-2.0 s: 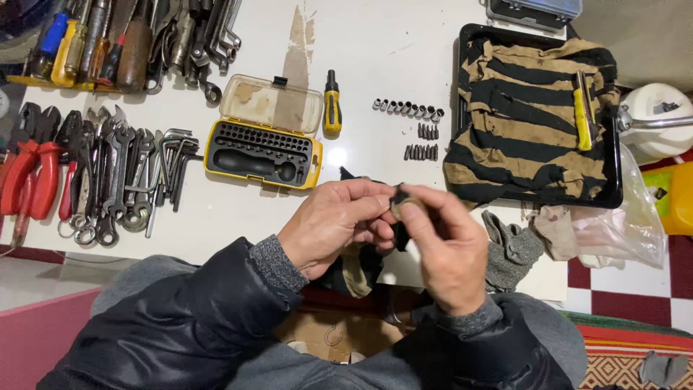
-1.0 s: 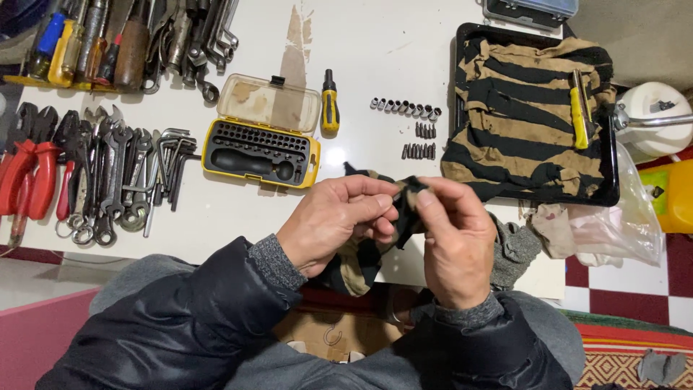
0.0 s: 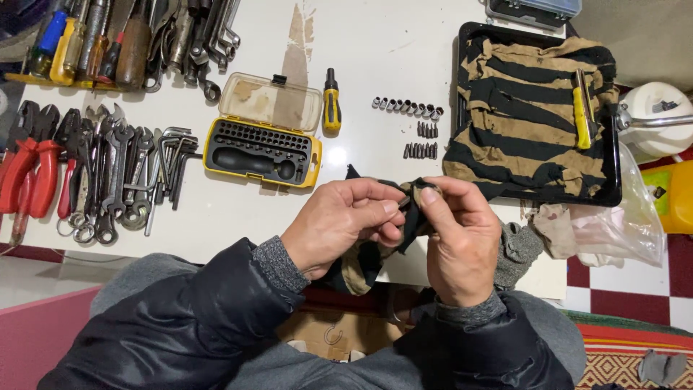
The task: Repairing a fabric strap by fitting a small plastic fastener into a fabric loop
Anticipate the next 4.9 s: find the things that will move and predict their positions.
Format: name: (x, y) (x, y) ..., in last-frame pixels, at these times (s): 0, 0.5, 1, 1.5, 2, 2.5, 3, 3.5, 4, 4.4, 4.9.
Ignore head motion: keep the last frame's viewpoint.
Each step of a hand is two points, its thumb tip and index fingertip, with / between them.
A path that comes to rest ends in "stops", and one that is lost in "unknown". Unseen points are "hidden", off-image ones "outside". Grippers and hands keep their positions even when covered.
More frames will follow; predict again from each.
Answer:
right hand: (429, 191)/(432, 179) (431, 194)/(433, 182) (430, 192)/(432, 180) (434, 193)/(438, 180) (427, 192)/(430, 179) (425, 193)/(430, 179) (422, 192)/(426, 180) (417, 195)/(419, 185) (424, 196)/(426, 179) (406, 205)/(409, 191) (411, 202)/(412, 191)

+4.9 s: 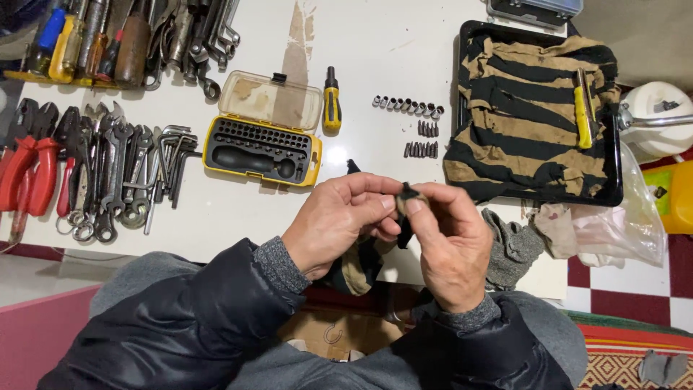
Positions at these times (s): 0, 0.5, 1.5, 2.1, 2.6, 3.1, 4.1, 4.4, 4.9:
right hand: (412, 201)/(413, 189) (411, 198)/(413, 187) (421, 200)/(420, 189) (408, 203)/(412, 192) (417, 198)/(420, 185) (409, 200)/(414, 189) (407, 203)/(412, 194) (430, 196)/(438, 185) (417, 199)/(423, 186)

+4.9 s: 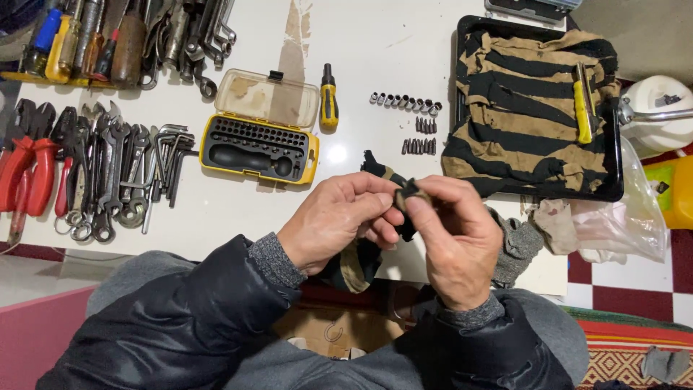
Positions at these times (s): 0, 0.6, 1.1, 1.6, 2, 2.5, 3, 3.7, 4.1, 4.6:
black and tan striped cloth: (369, 249) (370, 249) (371, 250) (370, 250) (372, 246) (387, 241) (388, 236) (388, 233) (387, 234) (379, 234)
small dark screwdriver bit: hidden hidden (401, 200) (397, 201) hidden hidden hidden hidden hidden (393, 176)
left hand: (388, 197)/(401, 194) (388, 200)/(400, 198) (390, 201)/(402, 201) (390, 201)/(404, 201) (394, 201)/(399, 196) (388, 207)/(394, 216) (382, 210)/(389, 218) (387, 203)/(394, 206) (387, 199)/(394, 202) (385, 178)/(393, 179)
right hand: (413, 195)/(419, 182) (408, 198)/(409, 184) (430, 191)/(435, 175) (416, 195)/(423, 180) (422, 190)/(423, 177) (404, 205)/(404, 194) (404, 209)/(401, 202) (419, 195)/(418, 187) (417, 198)/(419, 186) (389, 228)/(400, 190)

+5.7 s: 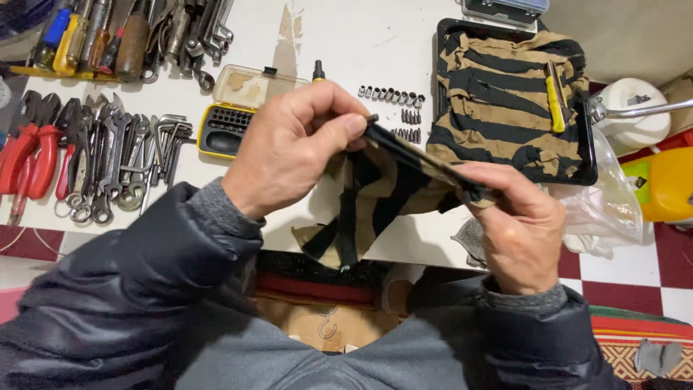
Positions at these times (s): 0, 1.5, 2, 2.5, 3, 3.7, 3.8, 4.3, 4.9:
black and tan striped cloth: (379, 190) (392, 211) (390, 210) (394, 217) (394, 219) (385, 215) (385, 218) stops
left hand: (361, 122)/(366, 128) (373, 188)/(376, 195) (372, 194)/(374, 206) (385, 189)/(375, 201) (382, 186)/(380, 198) (375, 195)/(375, 206) (376, 192)/(373, 203) (373, 199)/(373, 206) (382, 189)/(374, 202)
right hand: (467, 190)/(463, 172) (386, 199)/(386, 182) (388, 204)/(382, 193) (403, 214)/(397, 198) (401, 206)/(399, 185) (389, 205)/(386, 184) (392, 205)/(388, 187) (391, 208)/(385, 192) (399, 206)/(394, 193)

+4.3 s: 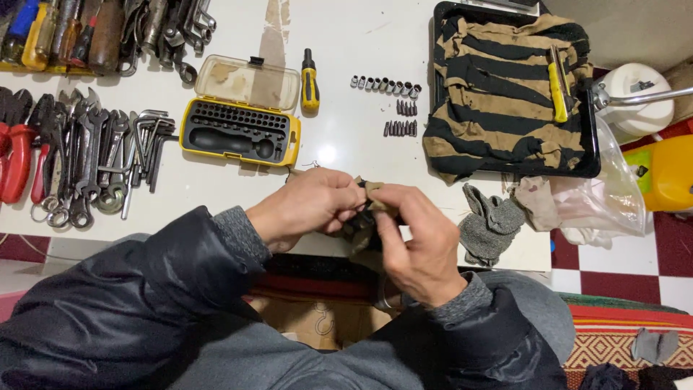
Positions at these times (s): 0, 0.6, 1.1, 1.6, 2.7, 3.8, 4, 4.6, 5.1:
left hand: (360, 199)/(360, 207) (368, 189)/(361, 203) (357, 183)/(353, 197) (357, 203)/(361, 214) (363, 204)/(368, 215) (367, 203)/(369, 221) (370, 200)/(372, 220) (368, 189)/(371, 210) (374, 203)/(375, 220)
right hand: (378, 210)/(371, 194) (387, 207)/(382, 194) (393, 195)/(395, 175) (370, 209)/(372, 197) (376, 204)/(377, 197) (382, 207)/(384, 199) (400, 194)/(401, 185) (402, 189)/(403, 179) (391, 204)/(392, 197)

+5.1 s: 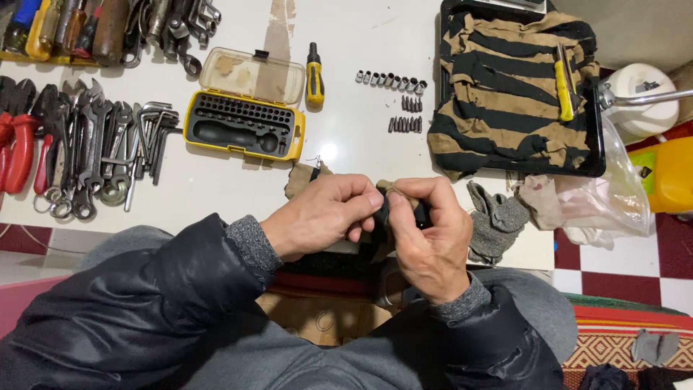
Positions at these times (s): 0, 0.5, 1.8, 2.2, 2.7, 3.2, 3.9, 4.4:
small dark screwdriver bit: hidden hidden (383, 191) hidden hidden hidden hidden (376, 171)
left hand: (381, 198)/(380, 216) (376, 195)/(377, 214) (372, 196)/(376, 207) (375, 200)/(377, 210) (375, 201)/(378, 214) (375, 204)/(378, 221) (363, 187)/(371, 200) (370, 174)/(376, 187)
right hand: (397, 200)/(399, 192) (388, 200)/(385, 195) (402, 190)/(403, 180) (393, 195)/(392, 187) (393, 197)/(393, 188) (392, 200)/(392, 191) (408, 188)/(409, 179) (412, 195)/(416, 185)

